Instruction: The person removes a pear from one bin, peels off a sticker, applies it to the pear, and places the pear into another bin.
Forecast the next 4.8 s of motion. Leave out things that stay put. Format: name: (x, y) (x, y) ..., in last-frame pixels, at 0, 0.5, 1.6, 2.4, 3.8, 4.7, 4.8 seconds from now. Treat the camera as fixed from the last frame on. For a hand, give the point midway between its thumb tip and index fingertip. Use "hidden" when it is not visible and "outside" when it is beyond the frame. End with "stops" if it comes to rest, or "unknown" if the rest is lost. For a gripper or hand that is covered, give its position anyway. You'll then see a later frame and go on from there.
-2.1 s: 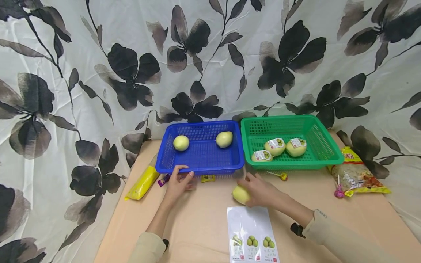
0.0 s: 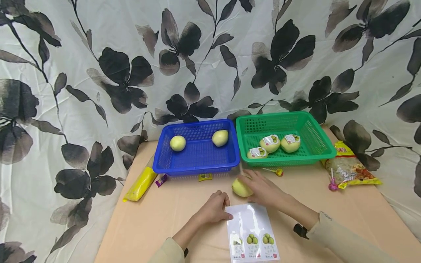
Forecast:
white pear sticker: (237, 246) (236, 238) (235, 240) (241, 213) (244, 185) stops
left hand: (229, 215) (229, 210) (229, 213) (229, 212) (241, 184) stops
right hand: (242, 190) (234, 232) (234, 238) (245, 209) (253, 185) (244, 185) (241, 188)

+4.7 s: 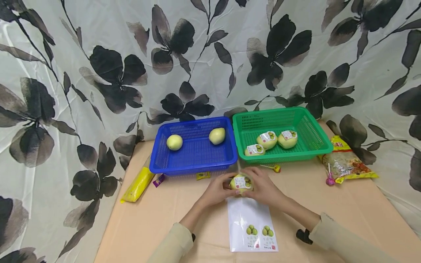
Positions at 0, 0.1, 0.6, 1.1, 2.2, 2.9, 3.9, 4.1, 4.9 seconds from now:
yellow-green pear: (241, 184) (242, 185) (269, 184) (295, 181) (278, 140) (275, 147) stops
white pear sticker: (242, 182) (242, 183) (271, 181) (298, 179) (278, 136) (275, 145) hidden hidden (279, 148)
left hand: (238, 185) (240, 185) (250, 166) (254, 159) (253, 159) (252, 160) (252, 159) (252, 159) (214, 163)
right hand: (242, 183) (239, 186) (267, 186) (293, 183) (277, 142) (274, 150) (273, 150) (272, 149) (254, 140)

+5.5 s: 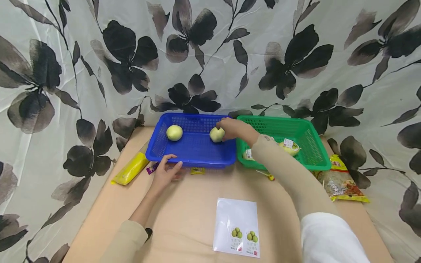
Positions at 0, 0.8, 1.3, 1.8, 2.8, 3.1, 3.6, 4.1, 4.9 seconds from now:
yellow-green pear: (217, 134) (215, 136) (215, 141) (211, 141) (218, 160) (227, 174) (235, 182) stops
left hand: (177, 161) (176, 160) (176, 160) (177, 161) (177, 161) (178, 161) (178, 161) (177, 161) (185, 165)
right hand: (219, 135) (214, 136) (212, 139) (208, 140) (216, 163) (226, 178) (233, 184) stops

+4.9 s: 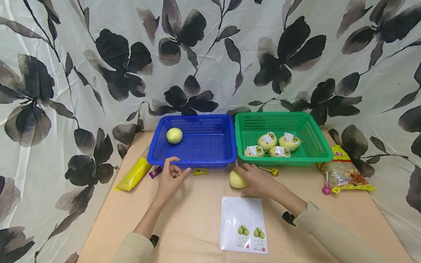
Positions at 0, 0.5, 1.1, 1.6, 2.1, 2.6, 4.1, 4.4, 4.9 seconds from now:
white pear sticker: (243, 237) (243, 237) (243, 237) (244, 235) (246, 240) (259, 252) (242, 175) stops
left hand: (185, 167) (225, 202) (224, 204) (225, 206) (225, 206) (225, 206) (237, 177) stops
right hand: (237, 182) (241, 187) (242, 231) (242, 231) (248, 241) (259, 237) (251, 177) stops

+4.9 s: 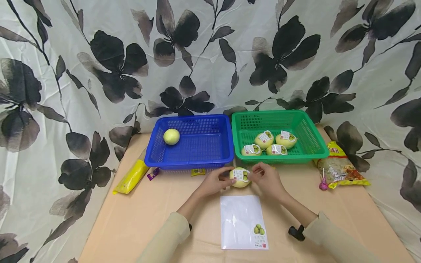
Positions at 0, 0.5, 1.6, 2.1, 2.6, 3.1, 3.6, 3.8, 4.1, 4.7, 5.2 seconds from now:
yellow-green pear: (240, 178) (240, 178) (281, 181) (279, 143) (254, 126) (244, 130) (245, 136) stops
white pear sticker: (241, 175) (242, 176) (282, 176) (280, 136) (253, 122) (241, 128) (243, 134) (243, 135) (244, 136) (245, 135) (247, 134)
left hand: (235, 175) (237, 176) (247, 158) (247, 158) (246, 158) (246, 158) (246, 158) (246, 158) (246, 158) (246, 158) (233, 160)
right hand: (248, 175) (238, 180) (279, 180) (278, 143) (252, 129) (244, 133) (244, 136) (245, 138) (245, 138) (245, 137) (245, 132)

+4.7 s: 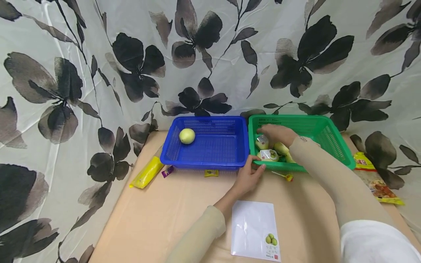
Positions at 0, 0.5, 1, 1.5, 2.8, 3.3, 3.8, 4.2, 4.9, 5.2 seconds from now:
yellow-green pear: (187, 136) (187, 136) (187, 136) (187, 136) (203, 148) (227, 153) (225, 151) (242, 176) (251, 187) (253, 187)
left hand: (263, 164) (248, 165) (192, 166) (190, 167) stops
right hand: (262, 142) (263, 136) (236, 136) (200, 140) (199, 149) (225, 153) (221, 155) (237, 178) (249, 189) (250, 191)

